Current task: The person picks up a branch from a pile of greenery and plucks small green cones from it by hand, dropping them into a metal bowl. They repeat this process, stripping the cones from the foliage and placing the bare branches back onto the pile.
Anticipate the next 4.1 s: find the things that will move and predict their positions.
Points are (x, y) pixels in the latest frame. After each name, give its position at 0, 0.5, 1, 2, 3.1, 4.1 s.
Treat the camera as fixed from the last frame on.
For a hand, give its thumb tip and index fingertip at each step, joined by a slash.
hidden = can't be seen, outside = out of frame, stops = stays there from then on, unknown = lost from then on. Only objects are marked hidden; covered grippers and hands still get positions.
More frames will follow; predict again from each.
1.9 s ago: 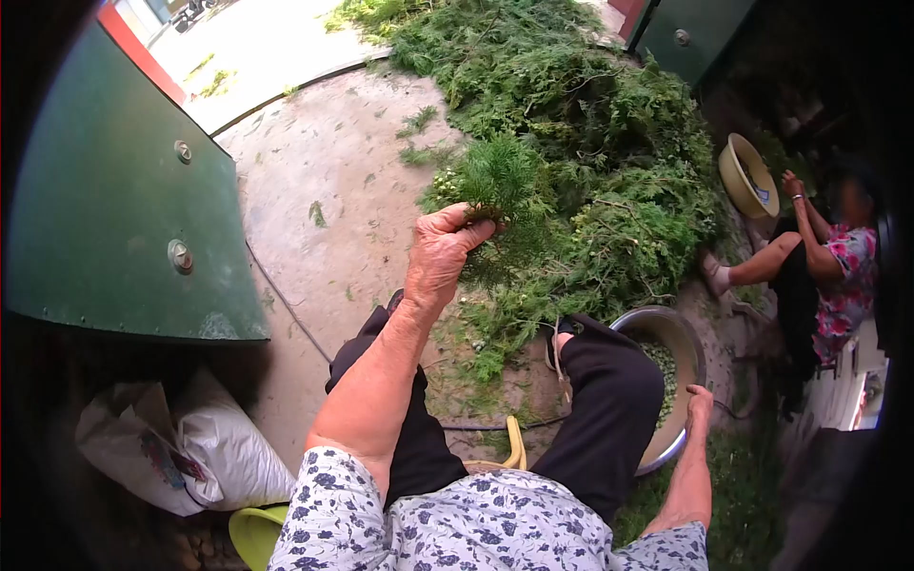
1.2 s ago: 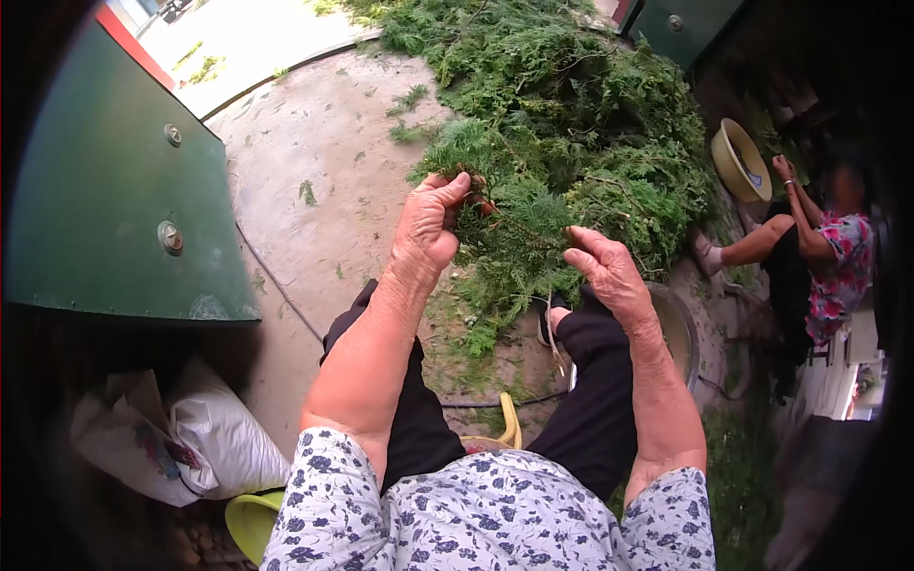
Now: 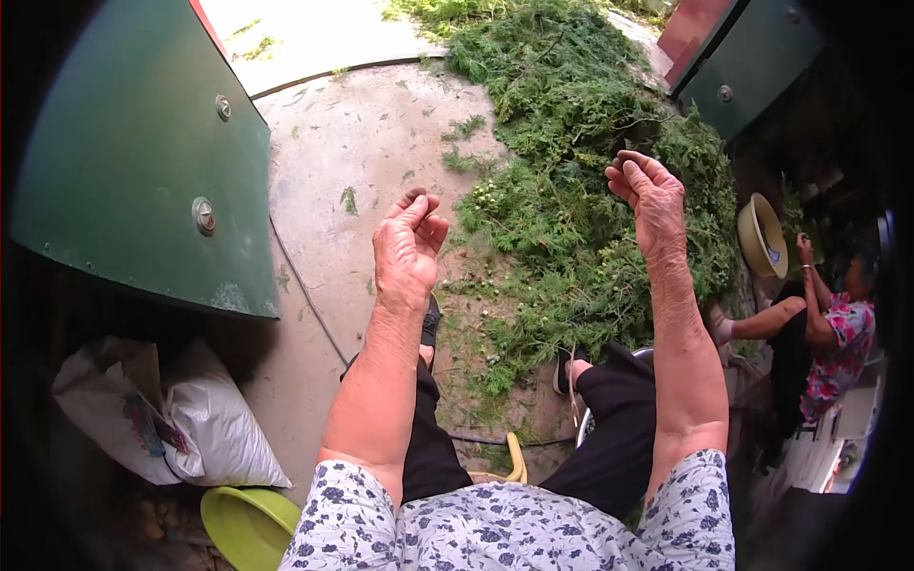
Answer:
left hand: (419, 197)/(418, 192) (398, 191)/(406, 189) (384, 204)/(397, 197) (373, 233)/(386, 222) (435, 280)/(429, 272) (425, 283)/(427, 258)
right hand: (628, 162)/(621, 154) (546, 352)/(542, 352) (473, 337)/(471, 336) (447, 333)/(446, 326) (430, 289)/(439, 272) (485, 318)/(485, 310)

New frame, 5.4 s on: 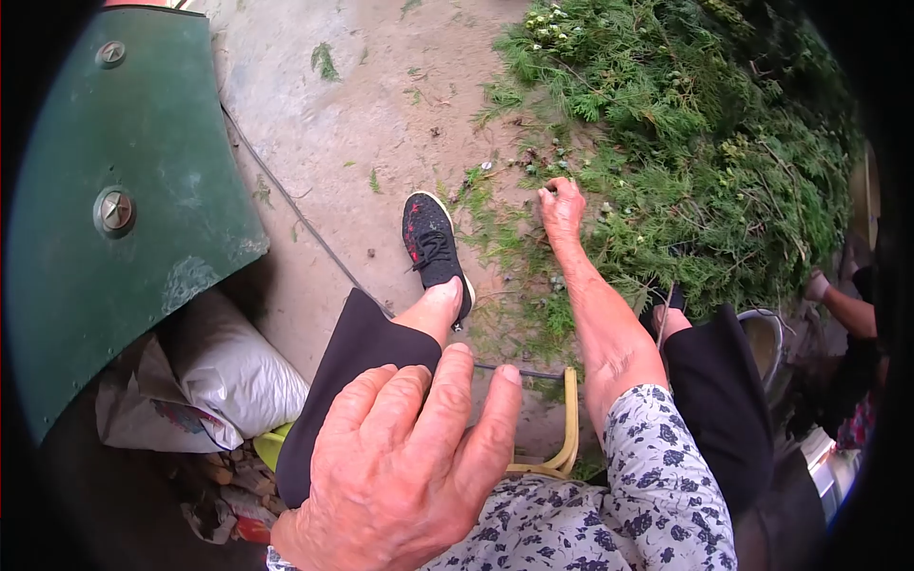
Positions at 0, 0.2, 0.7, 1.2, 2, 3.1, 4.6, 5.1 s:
handful of small green cones: hidden hidden hidden (544, 230) (572, 156) (555, 173) (561, 151) (544, 157)
left hand: (482, 438)/(519, 377) (472, 440)/(512, 380) (480, 440)/(521, 379) (473, 439)/(520, 381) (479, 425)/(532, 371) (484, 426)/(540, 372) (490, 430)/(533, 371) (484, 429)/(524, 366)
right hand: (547, 190)/(551, 183) (568, 199)/(565, 194) (570, 198)/(575, 190) (540, 232)/(540, 227) (562, 155)/(566, 150) (547, 176)/(552, 166) (545, 154)/(545, 145) (533, 159)/(538, 150)

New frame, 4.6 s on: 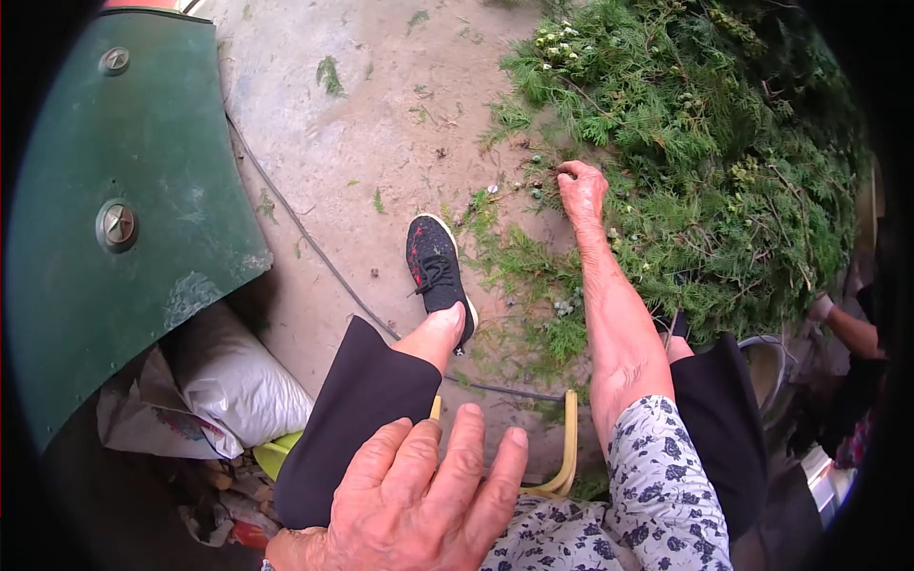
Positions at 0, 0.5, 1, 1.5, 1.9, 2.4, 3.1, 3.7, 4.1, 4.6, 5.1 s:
handful of small green cones: (568, 176) (551, 182) (544, 158) (563, 197) (571, 201) (580, 229) (550, 207) (518, 231) (485, 411) (477, 465) (556, 258)
left hand: (483, 480)/(526, 433) (477, 479)/(518, 426) (476, 481)/(515, 431) (491, 493)/(530, 440) (497, 490)/(537, 440) (485, 484)/(528, 438) (483, 482)/(523, 430) (439, 448)/(463, 399) (446, 440)/(465, 405) (439, 454)/(426, 439) (388, 455)/(388, 430)
right hand: (552, 179)/(553, 169) (540, 184)/(545, 174) (539, 161)/(541, 149) (574, 195)/(567, 176) (578, 176)/(564, 164) (582, 198)/(579, 201) (556, 190)/(549, 186) (535, 190)/(508, 201) (505, 332)/(453, 360) (485, 417)/(456, 421) (554, 226)/(549, 225)

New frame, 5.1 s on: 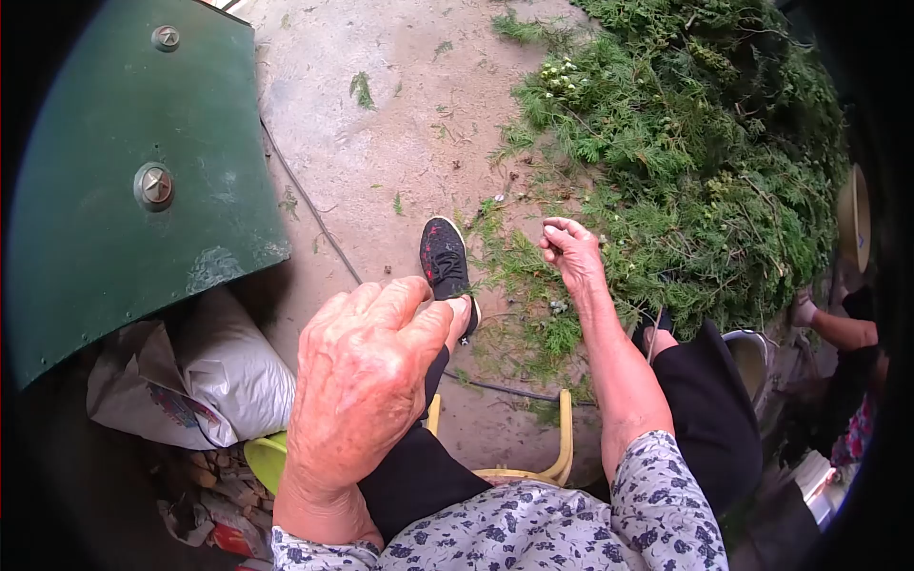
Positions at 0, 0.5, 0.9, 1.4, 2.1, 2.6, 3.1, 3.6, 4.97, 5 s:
left hand: (438, 341)/(445, 308) (468, 348)/(507, 295) (481, 375)/(516, 313) (486, 370)/(510, 320) (596, 359)/(601, 307) (805, 317)/(800, 262) (742, 159)/(728, 129) (771, 173)/(748, 140) (791, 212)/(785, 197) (791, 211)/(785, 195)
right hand: (553, 221)/(548, 221) (511, 178)/(512, 168) (530, 195)/(529, 186) (551, 207)/(550, 204) (757, 426)/(758, 411) (762, 434)/(773, 418) (693, 291)/(688, 284) (664, 306)/(673, 307) unknown

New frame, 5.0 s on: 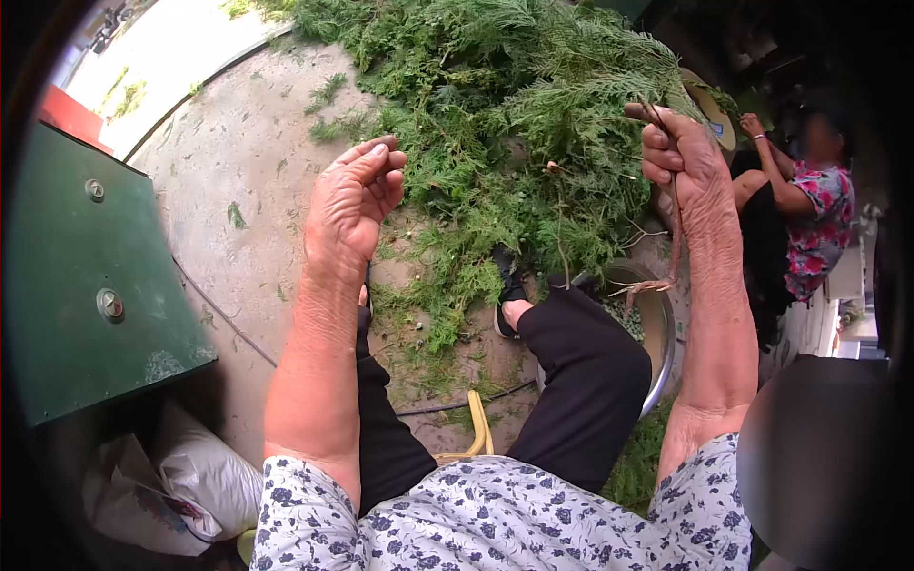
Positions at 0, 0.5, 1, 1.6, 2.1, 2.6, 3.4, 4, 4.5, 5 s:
large cypress branch with cones: (607, 89) (460, 74) (301, 205) (372, 221) (415, 148) (347, 193) (361, 202) (367, 199) (349, 192) (338, 189)
left hand: (378, 145)/(384, 140) (362, 144)/(372, 140) (311, 190)/(317, 177) (358, 219)/(381, 201) (389, 219)/(386, 195) (332, 186)/(359, 184) (363, 209)/(375, 203) (373, 209)/(381, 202) (358, 208)/(379, 207) (351, 203)/(371, 202)
right hand: (656, 106)/(656, 121) (549, 185)/(524, 181) (424, 273)/(405, 279) (428, 176)/(418, 167) (414, 193)/(413, 179) (385, 256)/(381, 226) (381, 214)/(375, 178) (395, 184)/(393, 174) (389, 196)/(389, 200) (387, 188)/(391, 186)

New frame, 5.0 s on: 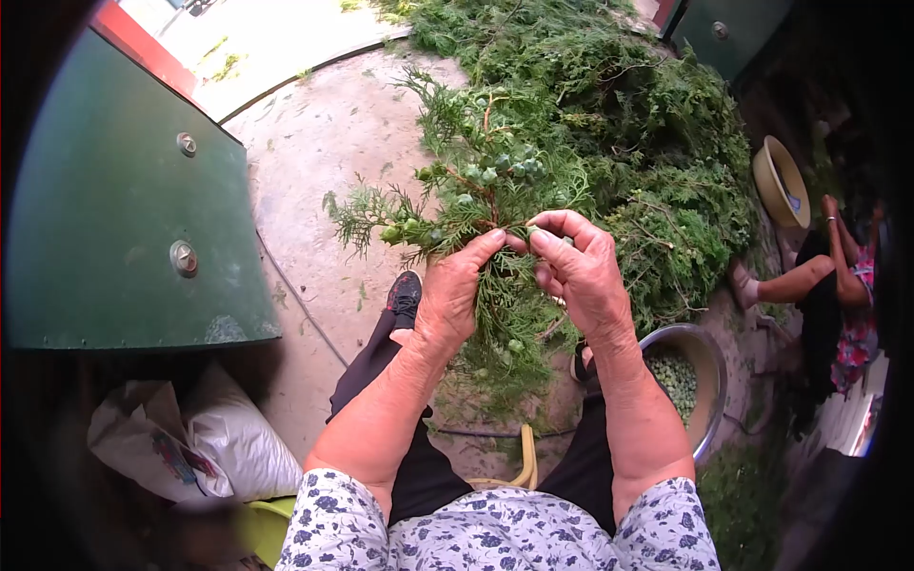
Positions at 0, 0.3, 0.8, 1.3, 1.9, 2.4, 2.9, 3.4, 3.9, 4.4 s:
large cypress branch with cones: (483, 217) (490, 220) (503, 234) (499, 232) (516, 247) (518, 263) (499, 228) stops
left hand: (494, 234)/(510, 237) (517, 236)/(511, 236) (516, 267)/(516, 255) (524, 260)/(520, 243) (505, 268)/(515, 250) (510, 272)/(507, 267) (520, 246)/(517, 238) (515, 253)/(514, 233) (520, 241)/(515, 239) (527, 244)/(523, 238)
right hand: (538, 232)/(537, 228) (544, 228)/(540, 213) (533, 254)/(528, 229) (550, 237)/(551, 236) (553, 237)/(552, 221) (541, 251)/(540, 223) (563, 224)/(559, 213) (578, 203)/(566, 214) (542, 245)/(540, 224) (545, 242)/(546, 212)

